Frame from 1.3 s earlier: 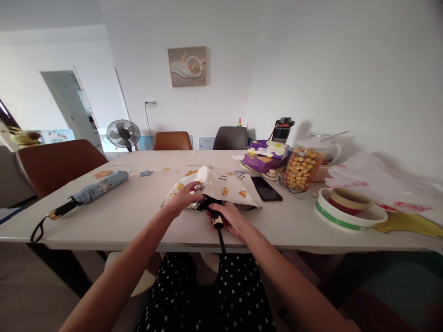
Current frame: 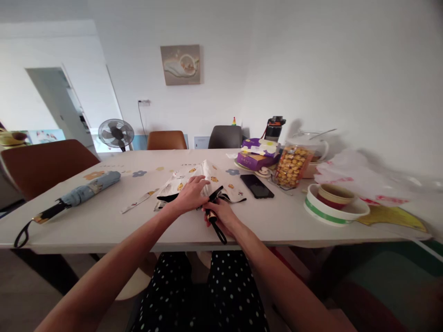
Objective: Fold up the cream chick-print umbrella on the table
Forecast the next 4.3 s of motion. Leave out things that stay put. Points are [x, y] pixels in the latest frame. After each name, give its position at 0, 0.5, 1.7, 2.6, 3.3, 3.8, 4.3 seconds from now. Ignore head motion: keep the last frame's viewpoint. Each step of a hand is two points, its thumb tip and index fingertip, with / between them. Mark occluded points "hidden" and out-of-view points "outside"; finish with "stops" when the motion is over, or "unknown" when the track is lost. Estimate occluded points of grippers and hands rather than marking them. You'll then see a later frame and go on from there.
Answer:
cream chick-print umbrella: [203, 188] [201, 188] [196, 189] [192, 187] stops
left hand: [204, 197]/[210, 184] [203, 186]/[204, 181] [188, 190]/[187, 192] [187, 186]/[187, 191] [188, 188]/[187, 193] [187, 189]/[186, 194] [183, 188]/[180, 183]

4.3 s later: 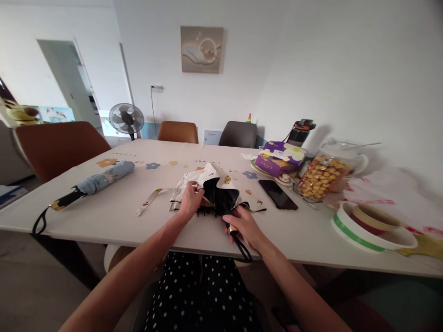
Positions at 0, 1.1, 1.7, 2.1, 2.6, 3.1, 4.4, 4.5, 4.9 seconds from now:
left hand: [201, 189]/[198, 183] [195, 181]/[195, 174] [191, 185]/[197, 172] [187, 173]/[191, 173] [181, 170]/[184, 171] [180, 168]/[182, 170] [185, 179]/[187, 170] [190, 179]/[192, 167] [227, 190]/[233, 188]
right hand: [223, 215]/[227, 211] [224, 213]/[226, 210] [222, 214]/[226, 214] [231, 202]/[241, 210] [226, 187]/[227, 187] [225, 204]/[220, 201] [245, 193]/[243, 192] [243, 190]/[240, 192] [245, 167]/[241, 168]

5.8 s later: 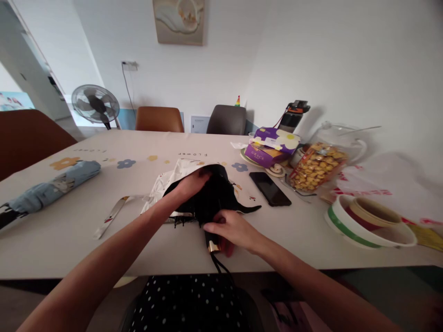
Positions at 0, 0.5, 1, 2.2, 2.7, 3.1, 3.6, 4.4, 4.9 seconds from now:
cream chick-print umbrella: [203, 192] [201, 187] [201, 160] [198, 171] [198, 171] [199, 172] [199, 172] [195, 173] [196, 175]
left hand: [208, 175]/[212, 175] [200, 195]/[207, 191] [188, 180]/[191, 178] [183, 184]/[187, 173] [180, 162]/[181, 157] [170, 179]/[172, 173] [198, 183]/[205, 181] [219, 185]/[231, 180] [213, 136]/[219, 132]
right hand: [206, 226]/[212, 229] [208, 211]/[208, 220] [197, 189]/[199, 192] [202, 188]/[202, 193] [202, 190]/[203, 194] [208, 181]/[206, 190] [207, 182]/[204, 190] [200, 190]/[200, 192] [201, 189]/[203, 197]

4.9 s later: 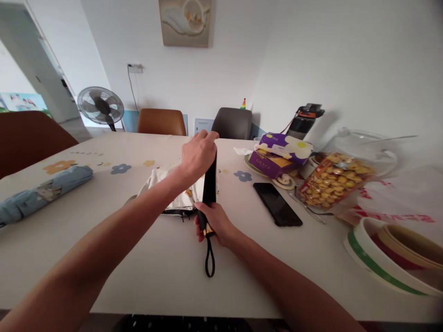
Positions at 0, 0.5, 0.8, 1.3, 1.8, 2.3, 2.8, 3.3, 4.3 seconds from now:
left hand: [211, 144]/[218, 140] [146, 159]/[154, 151] [155, 203]/[157, 194] [197, 200]/[204, 195] [198, 202]/[202, 196] [191, 204]/[201, 197] [221, 194]/[222, 168] [218, 171]/[223, 172] [202, 201]/[209, 195]
right hand: [196, 203]/[197, 213] [200, 201]/[204, 202] [205, 204]/[208, 203] [197, 206]/[199, 207] [200, 197]/[197, 209] [196, 207]/[198, 215] [194, 211]/[195, 215] stops

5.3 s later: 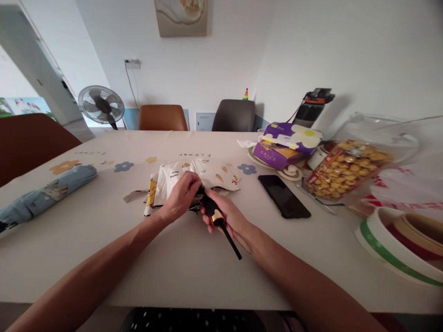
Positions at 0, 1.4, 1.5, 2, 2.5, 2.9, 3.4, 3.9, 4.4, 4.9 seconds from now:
cream chick-print umbrella: [194, 184] [202, 163] [205, 165] [201, 177] [205, 176] [206, 183] stops
left hand: [199, 181]/[200, 185] [202, 184]/[204, 185] [203, 189]/[206, 186] [201, 188]/[203, 181] [198, 188]/[199, 186] [163, 155]/[159, 148] [205, 160]/[205, 164] [226, 193]/[236, 183] [195, 199]/[205, 196] [199, 188]/[204, 191]
right hand: [206, 189]/[202, 203] [207, 201]/[211, 202] [207, 202]/[212, 206] [202, 201]/[206, 207] [200, 198]/[206, 205] [195, 207]/[199, 213] [193, 209]/[197, 213] [194, 212]/[197, 215] [193, 215]/[198, 221] [192, 215]/[196, 221]

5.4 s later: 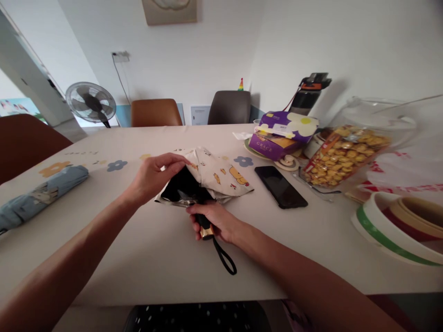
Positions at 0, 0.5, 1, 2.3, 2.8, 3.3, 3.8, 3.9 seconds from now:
cream chick-print umbrella: [202, 178] [198, 176] [197, 176] [200, 178] [196, 177] [193, 178] [190, 178] [191, 182]
left hand: [184, 166]/[190, 167] [184, 194]/[189, 195] [217, 183]/[221, 183] [196, 143]/[198, 141] [158, 188]/[165, 184] [150, 198]/[157, 193] [155, 182]/[158, 168] [167, 180]/[177, 163]
right hand: [187, 210]/[190, 213] [190, 195]/[191, 208] [192, 201]/[193, 208] [189, 200]/[193, 209] [188, 202]/[191, 208] [195, 189]/[194, 205] [192, 201]/[198, 212] [193, 202]/[198, 213]

